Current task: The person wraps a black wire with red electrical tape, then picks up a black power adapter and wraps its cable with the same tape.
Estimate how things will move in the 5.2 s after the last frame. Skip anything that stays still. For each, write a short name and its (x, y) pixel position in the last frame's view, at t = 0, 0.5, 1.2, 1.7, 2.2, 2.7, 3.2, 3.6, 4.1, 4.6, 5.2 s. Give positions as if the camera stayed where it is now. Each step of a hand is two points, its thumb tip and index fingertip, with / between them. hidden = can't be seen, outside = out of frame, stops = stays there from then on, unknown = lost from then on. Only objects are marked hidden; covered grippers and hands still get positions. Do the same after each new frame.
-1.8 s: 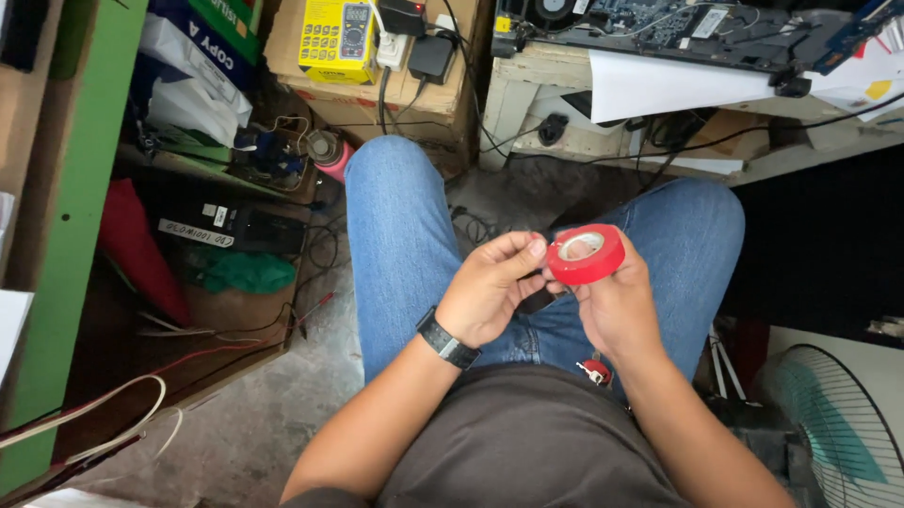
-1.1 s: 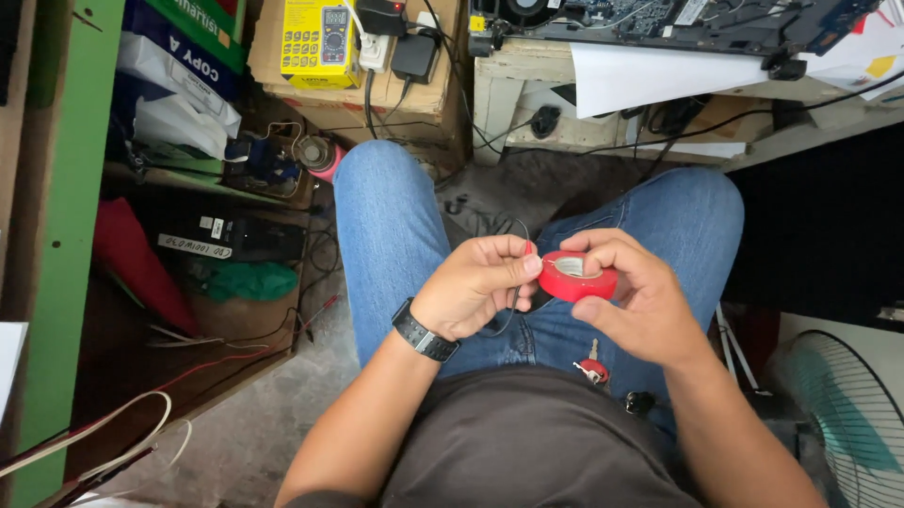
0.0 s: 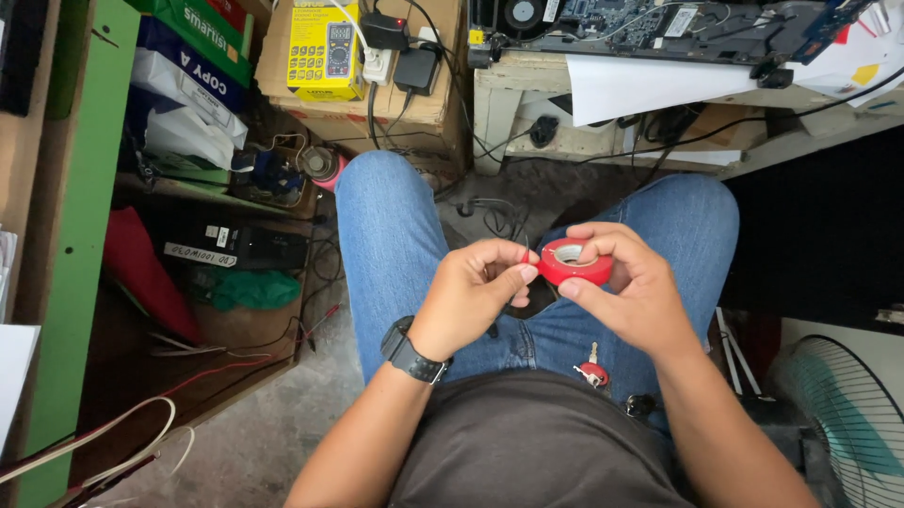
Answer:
red electrical tape roll: (575, 262) (551, 252) (517, 249) (501, 236) (510, 242) (521, 231) (514, 231) (535, 248) (575, 282) (593, 294) (599, 281)
thin black wire: (527, 258) (528, 255) (530, 258) (524, 256) (534, 271) (536, 274) (526, 272) (539, 289) (541, 292) (550, 269) (551, 268)
left hand: (531, 269)/(533, 258) (530, 269)/(523, 250) (516, 264)/(524, 254) (520, 261)/(515, 243) (533, 275)/(519, 270) (537, 273)/(523, 273) (528, 269)/(505, 268) (536, 281)/(532, 271) (546, 276)/(555, 287) (549, 275)/(550, 288) (556, 278)/(551, 281)
right hand: (562, 285)/(582, 265) (551, 265)/(556, 252) (533, 266)/(529, 260) (530, 264)/(542, 221) (545, 241)/(527, 213) (529, 235)/(523, 230) (525, 250)/(522, 231) (551, 278)/(538, 258) (597, 319)/(567, 307) (575, 345)/(612, 314) (582, 296)/(564, 261)

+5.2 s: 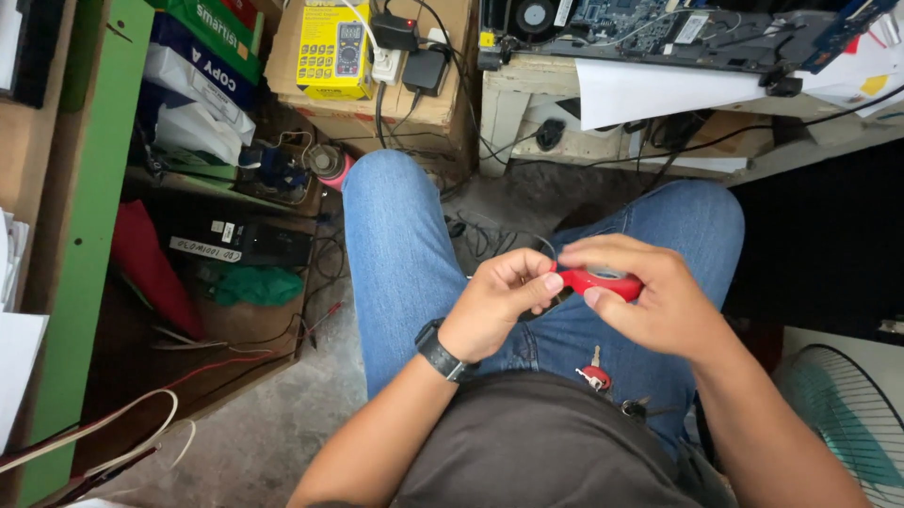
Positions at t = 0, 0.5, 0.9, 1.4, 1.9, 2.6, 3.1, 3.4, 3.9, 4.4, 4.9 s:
red electrical tape roll: (602, 284) (596, 289) (597, 266) (586, 262) (581, 262) (571, 262) (570, 253) (564, 249) (542, 266) (526, 274) (519, 266)
thin black wire: (554, 270) (551, 272) (542, 265) (534, 259) (532, 263) (531, 267) (536, 286) (540, 285) (546, 302) (545, 291) (535, 291)
left hand: (559, 280)/(554, 283) (562, 282)/(551, 287) (550, 273)/(542, 277) (539, 265)/(536, 270) (528, 267)/(531, 271) (519, 261)/(532, 268) (532, 283)/(528, 296) (539, 284)/(538, 297) (544, 302)/(550, 313) (536, 295)/(539, 297) (535, 309)/(536, 313)
right hand: (585, 298)/(568, 263) (574, 294)/(560, 276) (568, 271)/(561, 265) (556, 266)/(541, 251) (551, 267)/(536, 258) (539, 266)/(530, 247) (543, 274)/(533, 266) (545, 273)/(539, 253) (543, 296)/(528, 223) (546, 290)/(522, 248) (517, 293)/(502, 250)

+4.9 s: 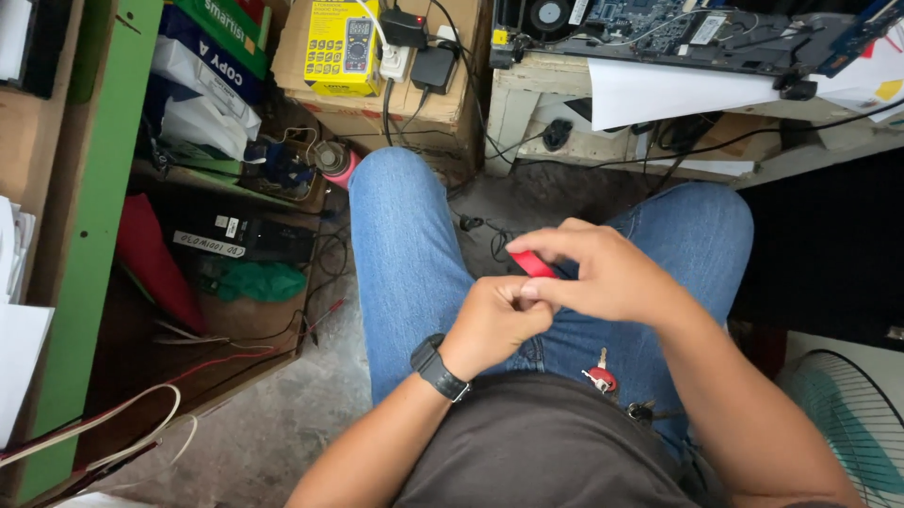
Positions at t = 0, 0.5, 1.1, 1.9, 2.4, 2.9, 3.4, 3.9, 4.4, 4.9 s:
red electrical tape roll: (531, 264) (544, 244) (581, 295) (579, 278) (581, 277) (573, 270) (575, 265) (573, 257) (574, 273) (644, 270)
thin black wire: (546, 290) (536, 290) (535, 268) (539, 269) (539, 269) (537, 269) (537, 267) (532, 250) (538, 264) (602, 250)
left hand: (544, 308)/(545, 312) (533, 295)/(540, 281) (519, 277)/(528, 263) (523, 274)/(530, 267) (525, 273)/(533, 273) (526, 273)/(535, 284) (542, 281)/(530, 252) (539, 265)/(528, 247) (541, 268)/(538, 271) (604, 250)/(607, 258)
right hand: (528, 291)/(514, 248) (539, 290)/(545, 199) (586, 283)/(563, 254) (544, 274)/(537, 274) (544, 268)/(535, 266) (538, 272)/(529, 262) (543, 267)/(545, 265) (545, 255)/(537, 248) (552, 274)/(542, 261) (608, 265)/(608, 260)

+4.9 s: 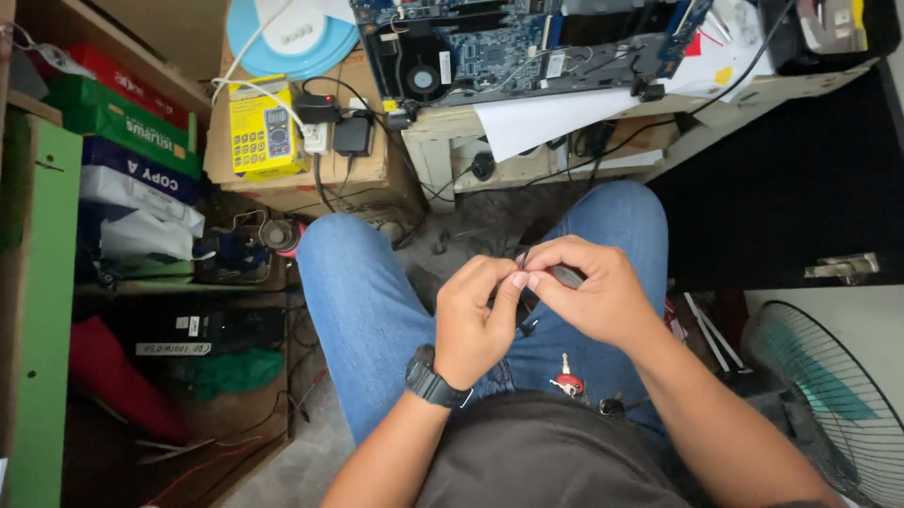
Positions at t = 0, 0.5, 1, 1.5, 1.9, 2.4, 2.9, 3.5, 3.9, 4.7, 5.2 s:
red electrical tape roll: (564, 277) (544, 284) (549, 286) (543, 286) (541, 286) (551, 280) (561, 273) (652, 228) (764, 166) outside hidden
thin black wire: (521, 268) (504, 276) (510, 271) (508, 275) (506, 278) (509, 277) (487, 243) (507, 243) (516, 261) (498, 240) (489, 229)
left hand: (520, 268)/(526, 275) (509, 283)/(504, 270) (510, 270)/(510, 261) (504, 276)/(506, 280) (504, 281)/(502, 282) (504, 294)/(505, 299) (492, 259)/(492, 257) (510, 259)/(509, 262) (523, 260)/(516, 264) unknown
right hand: (533, 279)/(530, 275) (516, 281)/(511, 284) (526, 278)/(519, 275) (520, 280)/(516, 281) (517, 282)/(517, 284) (509, 258)/(506, 260) (555, 258)/(552, 257) (710, 180)/(640, 188) (797, 150)/(770, 111) outside (532, 227)/(527, 213)

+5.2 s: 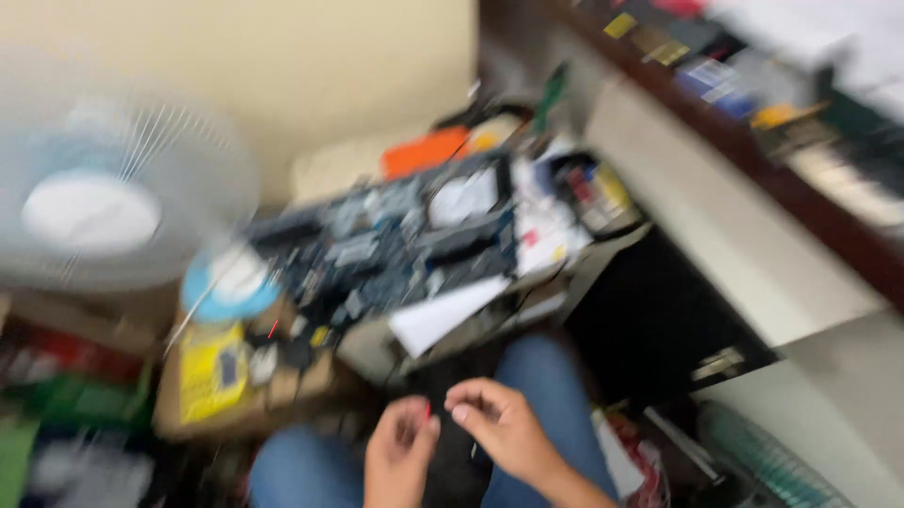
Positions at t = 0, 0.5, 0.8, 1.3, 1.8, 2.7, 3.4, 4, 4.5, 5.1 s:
thin black wire: (427, 412) (389, 441) (402, 439) (408, 440) (437, 458) (433, 468) (379, 470) (328, 414) (297, 437) (330, 469)
black power adapter: (294, 353) (294, 353) (294, 353) (294, 353) (294, 353) (294, 353) (294, 353) (294, 353) (296, 353) (330, 395)
small white plug adapter: (298, 327) (298, 327) (298, 327) (298, 327) (298, 327) (298, 327) (298, 327) (298, 327) (298, 327) (313, 371)
left hand: (438, 421)/(424, 408) (381, 457)/(372, 443) (396, 456)/(388, 443) (403, 455)/(396, 442) (429, 462)/(427, 448) (437, 475)/(437, 463) (371, 477)/(377, 482) (311, 436)/(310, 436) (308, 435)/(297, 430) (293, 442)/(293, 438)
right hand: (456, 404)/(449, 392) (407, 447)/(394, 435) (407, 434)/(403, 437) (416, 427)/(408, 428) (439, 439)/(438, 451) (432, 458)/(433, 468) (385, 468)/(377, 469) (312, 375)/(323, 356) (279, 371)/(317, 338) (325, 415)/(337, 369)

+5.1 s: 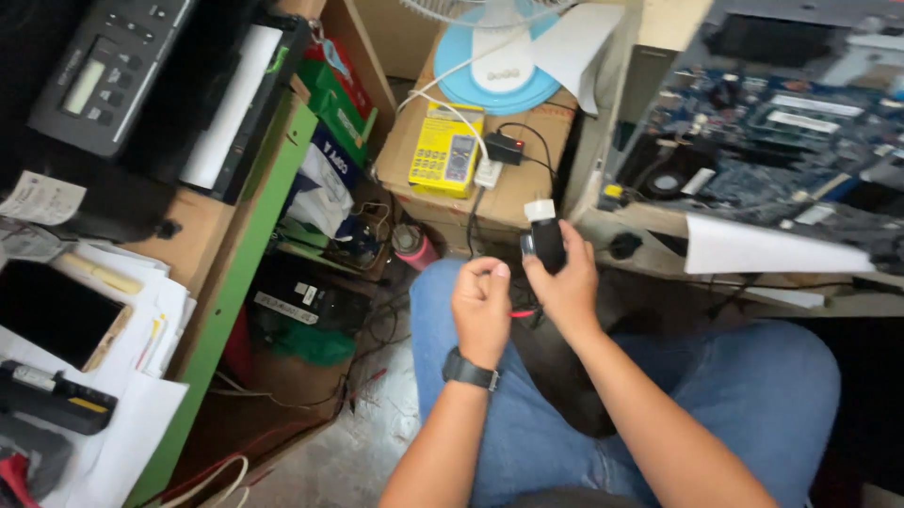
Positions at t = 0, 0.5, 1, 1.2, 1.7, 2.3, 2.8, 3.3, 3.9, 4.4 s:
thin black wire: (521, 313) (546, 344) (579, 386) (572, 379) (569, 390) (567, 403) (535, 395) (553, 380) (669, 456) hidden
black power adapter: (545, 246) (622, 367) (639, 396) (640, 387) (611, 388) (531, 360) (513, 348) (516, 343) (701, 416) (741, 423)
small white plug adapter: (540, 212) (584, 328) (555, 322) (555, 319) (597, 353) (564, 258) (513, 190) stops
left hand: (502, 268)/(502, 264) (604, 354)/(594, 301) (588, 340)/(560, 302) (586, 345)/(563, 302) (615, 375)/(602, 335) (527, 333)/(539, 320) (508, 335)/(514, 329) (510, 330)/(510, 318) (708, 448)/(738, 401) (713, 408)/(758, 389)
right hand: (531, 260)/(563, 224) (584, 387)/(609, 312) (600, 408)/(612, 332) (607, 398)/(621, 321) (584, 390)/(601, 329) (556, 270)/(571, 236) (513, 200)/(515, 194) (560, 312)/(541, 291) (691, 412)/(661, 392) (708, 413)/(711, 373)

